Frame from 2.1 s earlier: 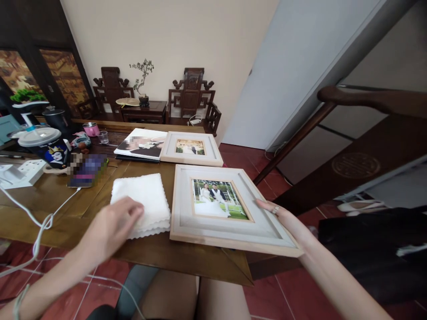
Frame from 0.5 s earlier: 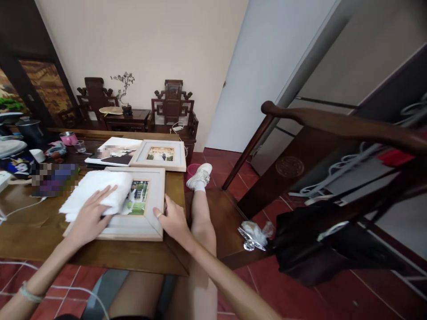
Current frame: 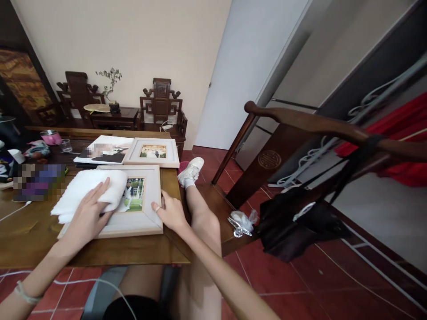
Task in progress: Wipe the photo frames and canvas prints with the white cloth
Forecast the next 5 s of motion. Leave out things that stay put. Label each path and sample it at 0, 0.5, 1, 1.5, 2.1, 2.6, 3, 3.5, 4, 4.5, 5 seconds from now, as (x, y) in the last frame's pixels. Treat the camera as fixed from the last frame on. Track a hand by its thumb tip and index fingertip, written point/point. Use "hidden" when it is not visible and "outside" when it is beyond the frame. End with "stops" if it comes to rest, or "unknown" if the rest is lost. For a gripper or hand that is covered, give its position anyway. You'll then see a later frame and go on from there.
white folded cloth: (91, 194) (91, 192) (92, 193) (90, 166) (86, 196) (93, 170) (86, 196) (94, 182) (85, 201) (90, 188) (134, 175)
left hand: (112, 209)/(115, 206) (111, 207)/(119, 205) (111, 208)/(119, 207) (93, 185)/(106, 172) (94, 215)/(109, 210) (99, 183)/(114, 175) (94, 215)/(109, 213) (107, 195)/(117, 189) (99, 219)/(111, 213) (109, 197)/(114, 190) (138, 190)/(150, 186)
right hand: (153, 204)/(156, 194) (152, 203)/(155, 196) (151, 202)/(157, 194) (151, 202)/(151, 190) (155, 201)/(144, 191) (156, 207)/(145, 194) (156, 204)/(144, 194) (156, 201)/(145, 192) (155, 196)/(144, 192) (156, 198)/(144, 189) (155, 199)/(142, 190)

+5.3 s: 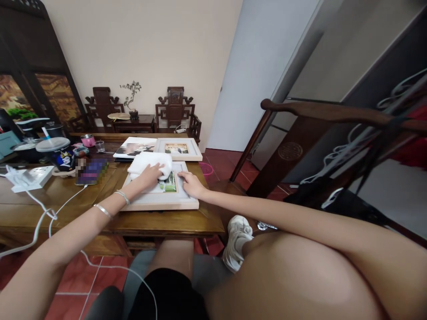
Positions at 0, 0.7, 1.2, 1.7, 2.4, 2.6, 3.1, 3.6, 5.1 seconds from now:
white folded cloth: (150, 164) (133, 200) (160, 194) (123, 178) (122, 190) (120, 202) (138, 162) (160, 160) (162, 168)
left hand: (153, 177)/(161, 178) (144, 220)/(153, 214) (172, 212)/(178, 207) (129, 187)/(137, 183) (129, 204)/(136, 205) (128, 217)/(137, 216) (147, 170)/(151, 171) (163, 173)/(171, 171) (171, 184)/(177, 180)

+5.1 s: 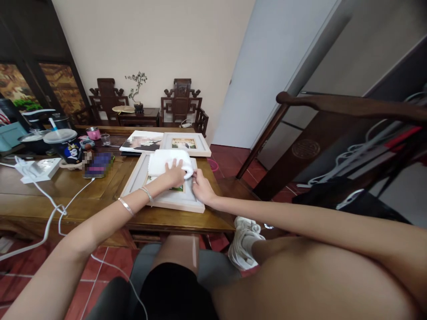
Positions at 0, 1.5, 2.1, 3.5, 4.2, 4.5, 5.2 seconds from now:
white folded cloth: (169, 163) (160, 178) (163, 168) (127, 189) (140, 187) (128, 174) (120, 197)
left hand: (179, 179)/(184, 175) (168, 198)/(175, 199) (170, 184)/(179, 185) (134, 208)/(143, 211) (149, 206)/(154, 205) (136, 189)/(141, 188) (132, 214)/(137, 213)

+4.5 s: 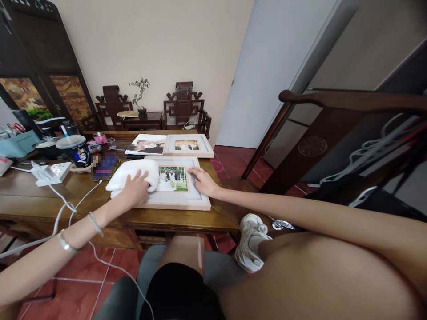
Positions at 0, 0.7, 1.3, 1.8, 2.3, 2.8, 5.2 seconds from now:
white folded cloth: (133, 176) (127, 197) (171, 158) (150, 159) (134, 186) (141, 164) (164, 175)
left hand: (141, 190)/(146, 189) (138, 213)/(142, 212) (178, 169)/(182, 165) (156, 170)/(163, 170) (148, 200)/(151, 200) (152, 175)/(154, 171) (172, 188)/(178, 189)

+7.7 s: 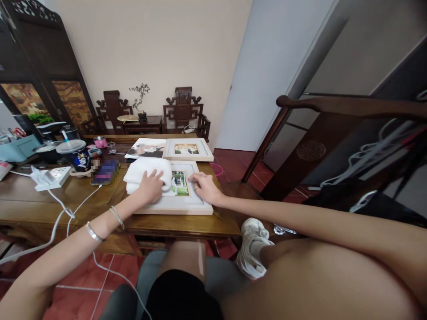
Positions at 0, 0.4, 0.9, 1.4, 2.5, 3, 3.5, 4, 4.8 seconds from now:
white folded cloth: (148, 174) (149, 176) (143, 166) (147, 195) (152, 162) (174, 164) (136, 160) (145, 168) (144, 165)
left hand: (158, 189)/(162, 187) (158, 190)/(162, 187) (147, 177)/(156, 175) (155, 211)/(164, 207) (155, 179)/(170, 169) (179, 175)/(186, 176) (144, 163)/(146, 165) (157, 180)/(157, 179) (153, 175)/(158, 174)

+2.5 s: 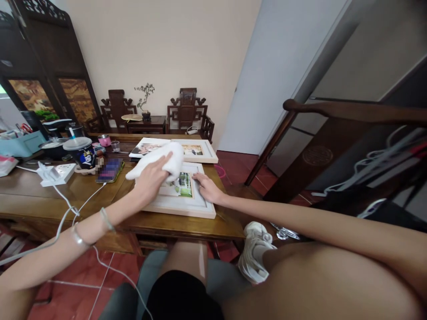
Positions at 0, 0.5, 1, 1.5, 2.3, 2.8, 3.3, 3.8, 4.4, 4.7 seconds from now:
white folded cloth: (157, 162) (178, 164) (140, 159) (149, 168) (148, 164) (150, 196) (156, 167) (162, 197) (171, 169) (173, 195)
left hand: (160, 178)/(174, 169) (182, 176)/(189, 176) (148, 162)/(150, 164) (161, 179)/(160, 179) (157, 174)/(161, 174) (166, 214)/(168, 214) (169, 177)/(170, 176) (180, 216)/(181, 215) (181, 185)/(183, 184) (191, 214)/(189, 211)

